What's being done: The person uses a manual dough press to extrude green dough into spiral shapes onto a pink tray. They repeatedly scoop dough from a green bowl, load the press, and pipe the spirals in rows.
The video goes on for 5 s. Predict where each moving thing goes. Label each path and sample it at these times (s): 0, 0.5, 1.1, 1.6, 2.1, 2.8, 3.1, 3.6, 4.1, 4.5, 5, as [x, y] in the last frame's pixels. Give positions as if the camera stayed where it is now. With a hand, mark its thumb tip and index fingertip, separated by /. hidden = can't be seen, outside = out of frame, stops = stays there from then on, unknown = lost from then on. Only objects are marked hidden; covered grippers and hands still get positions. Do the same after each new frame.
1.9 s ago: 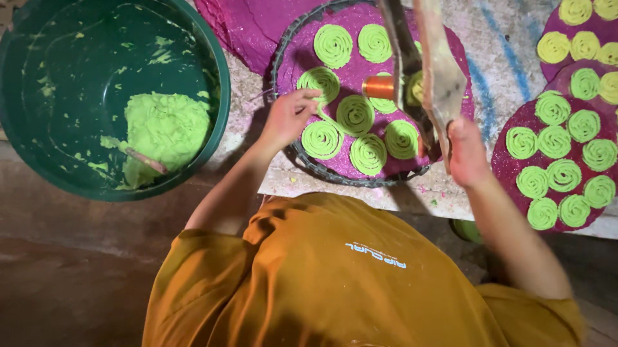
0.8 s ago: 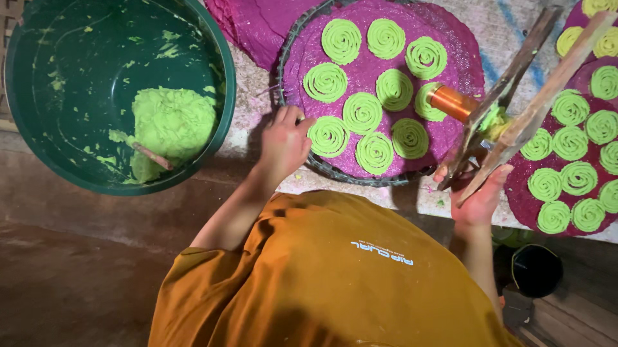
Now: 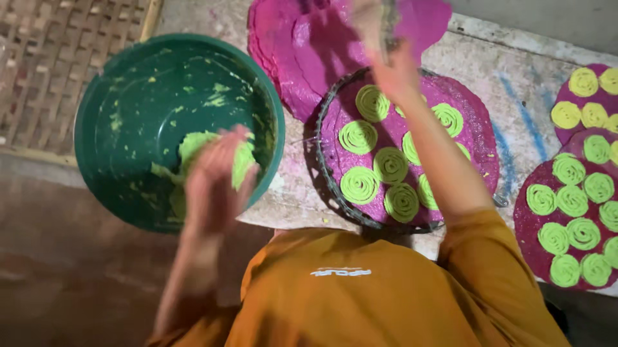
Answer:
wooden dough press with copper barrel: [379, 24] [317, 34] [317, 34] [317, 34] [317, 34] [317, 34] [317, 34] [317, 34] [362, 61] [395, 168] [384, 156]
pink mesh sheet with ten green spirals: [401, 149] [401, 149] [392, 149] [389, 148] [408, 151] [552, 166] stops
left hand: [255, 172]/[245, 137] [320, 169]/[322, 154] [332, 151]/[325, 148] [336, 134]/[329, 126] [357, 102]/[356, 98] [539, 109]/[527, 109] [448, 109]/[450, 97] [301, 180]/[299, 168] [318, 158]/[303, 123] [314, 93]/[338, 112] [303, 90]/[326, 109]
right hand: [358, 30]/[385, 23] [429, 96]/[439, 76] [458, 157]/[466, 155] [447, 145]/[459, 135] [483, 137]/[482, 138] outside [606, 156]/outside [304, 65]/[342, 9] [373, 101]/[357, 85] [431, 185]/[426, 214] [416, 176]/[417, 185]

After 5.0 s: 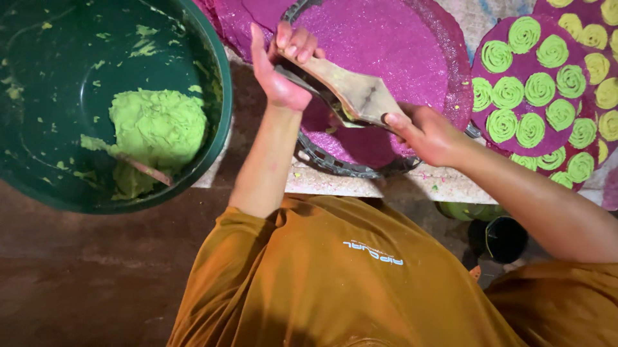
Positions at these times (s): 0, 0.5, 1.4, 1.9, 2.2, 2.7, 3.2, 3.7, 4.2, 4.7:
wooden dough press with copper barrel: [352, 96] [360, 89] [358, 111] [342, 91] [368, 111] [410, 100] [414, 60] [441, 89] [456, 106] [462, 105]
left hand: [248, 23]/[279, 45] [250, 12]/[283, 35] [250, 33]/[281, 55] [233, 7]/[265, 30] [268, 39]/[293, 58] [335, 40]/[361, 32] [351, 88]/[354, 67] [308, 108]/[316, 93] [293, 124]/[300, 115] [289, 127]/[296, 109]
right hand: [387, 116]/[390, 125] [399, 111]/[399, 117] [402, 124]/[399, 141] [385, 111]/[377, 113] [412, 125]/[413, 145] [454, 125]/[441, 137] [443, 86]/[428, 102] [470, 127]/[431, 132] [477, 140]/[438, 143] [484, 142]/[443, 142]

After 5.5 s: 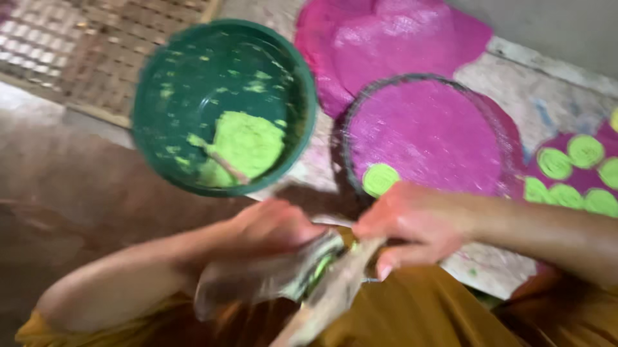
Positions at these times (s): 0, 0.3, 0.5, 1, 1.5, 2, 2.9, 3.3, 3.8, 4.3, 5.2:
wooden dough press with copper barrel: [319, 278] [254, 232] [210, 173] [183, 138] [200, 144] [196, 135] [232, 128] [207, 117] [230, 123] [187, 86] [276, 111]
wooden dough spatula: [225, 164] [225, 164] [225, 164] [250, 152] [269, 157] [281, 184] [225, 128] [227, 113] [209, 130] [210, 135] [225, 157]
left hand: [316, 265]/[322, 265] [217, 227]/[231, 201] [166, 197]/[193, 181] [206, 142]/[165, 123] [181, 143]/[184, 119] [218, 136]/[189, 117] [246, 141]/[233, 102] [228, 135]/[219, 104] [236, 142]/[228, 108] [204, 96]/[151, 62] [271, 161]/[287, 136]
right hand: [381, 282]/[376, 241] [338, 237]/[333, 221] [316, 101]/[299, 109] [270, 159]/[262, 143] [311, 168]/[280, 155] [320, 190]/[301, 175] [301, 138]/[287, 123] [296, 125]/[290, 113] [276, 141]/[265, 128] [264, 150]/[246, 126] [321, 84]/[314, 37]

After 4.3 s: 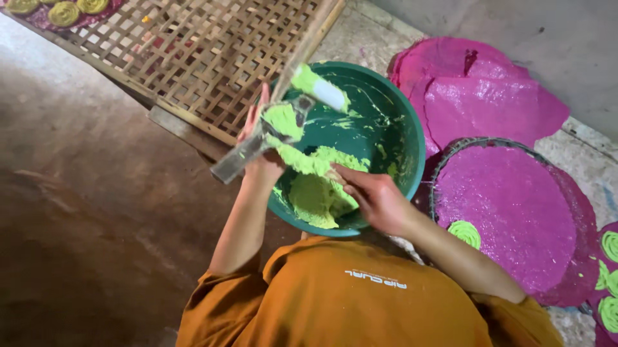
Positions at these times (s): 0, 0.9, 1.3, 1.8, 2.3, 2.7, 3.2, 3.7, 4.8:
wooden dough press with copper barrel: [288, 111] [378, 153] [452, 238] [515, 259] [574, 259] [515, 251] [500, 248] [500, 233] [524, 248]
round black basket tray with pink lining: [507, 217] [507, 217] [507, 217] [507, 217] [479, 213] [509, 223] stops
wooden dough spatula: [314, 166] [326, 191] [331, 202] stops
left hand: [300, 123]/[262, 83] [354, 197]/[371, 175] [430, 255]/[443, 231] [504, 286]/[526, 266] [436, 159]/[422, 138] [435, 198]/[428, 167] [461, 162]/[481, 168] [456, 143]/[475, 156] [474, 148]/[497, 164]
right hand: [347, 185]/[336, 159] [450, 144]/[440, 96] [545, 277]/[549, 248] [567, 318]/[531, 259] outside/[537, 271] [571, 309]/[505, 278] [534, 286]/[499, 307] [535, 274]/[506, 289] [558, 287]/[530, 316]

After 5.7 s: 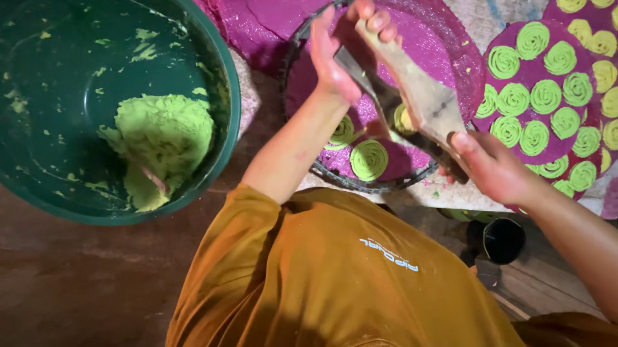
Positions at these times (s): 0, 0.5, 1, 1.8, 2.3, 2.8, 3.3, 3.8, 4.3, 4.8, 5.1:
wooden dough press with copper barrel: [413, 111] [468, 153] [449, 102] [550, 139] [550, 136] [402, 99] [359, 109] [355, 109] [350, 106] [361, 93] [364, 118]
green dough spiral: [338, 132] [338, 132] [338, 132] [396, 120] [342, 89] [174, 129] stops
left hand: [326, 7]/[361, 21] [384, 16]/[423, 47] [404, 9]/outside [386, 121]/[399, 108] [324, 97]/[336, 77] [255, 94]/[285, 57] [282, 44]/[301, 57] [266, 40]/[292, 55] [249, 26]/[284, 45] [257, 9]/[296, 28] [264, 42]/[298, 59]
right hand: [456, 135]/[442, 164] [530, 190]/[483, 200] [502, 148]/[458, 156] [574, 207]/[503, 176] [580, 193]/[529, 174] [447, 127]/[419, 139] [400, 125]/[398, 144] [400, 130]/[393, 136] [393, 126]/[391, 141] [402, 113]/[401, 133] [408, 133]/[404, 159]

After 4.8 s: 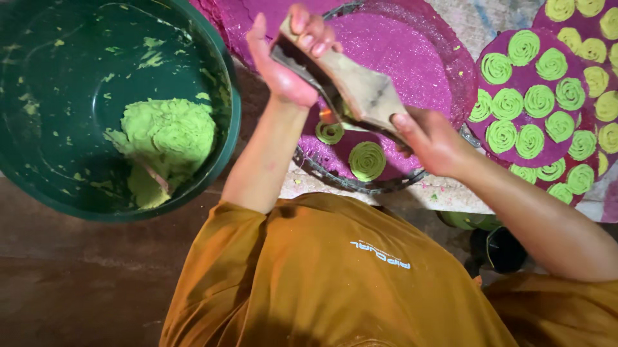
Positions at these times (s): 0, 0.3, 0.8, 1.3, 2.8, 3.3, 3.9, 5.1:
wooden dough press with copper barrel: [357, 96] [361, 120] [358, 86] [387, 117] [397, 73] [393, 71] [430, 100] [447, 108]
left hand: [258, 17]/[295, 35] [264, 48]/[297, 64] outside/[298, 18] [300, 40]/[328, 56] outside [352, 97]/[353, 79] [328, 104]/[331, 83] [276, 86]/[269, 61]
right hand: [398, 115]/[398, 136] [405, 136]/[402, 162] [398, 103]/[394, 116] [433, 129]/[429, 152] [430, 95]/[420, 114] [425, 92]/[408, 118] [458, 131]/[418, 132] [461, 149]/[425, 145]

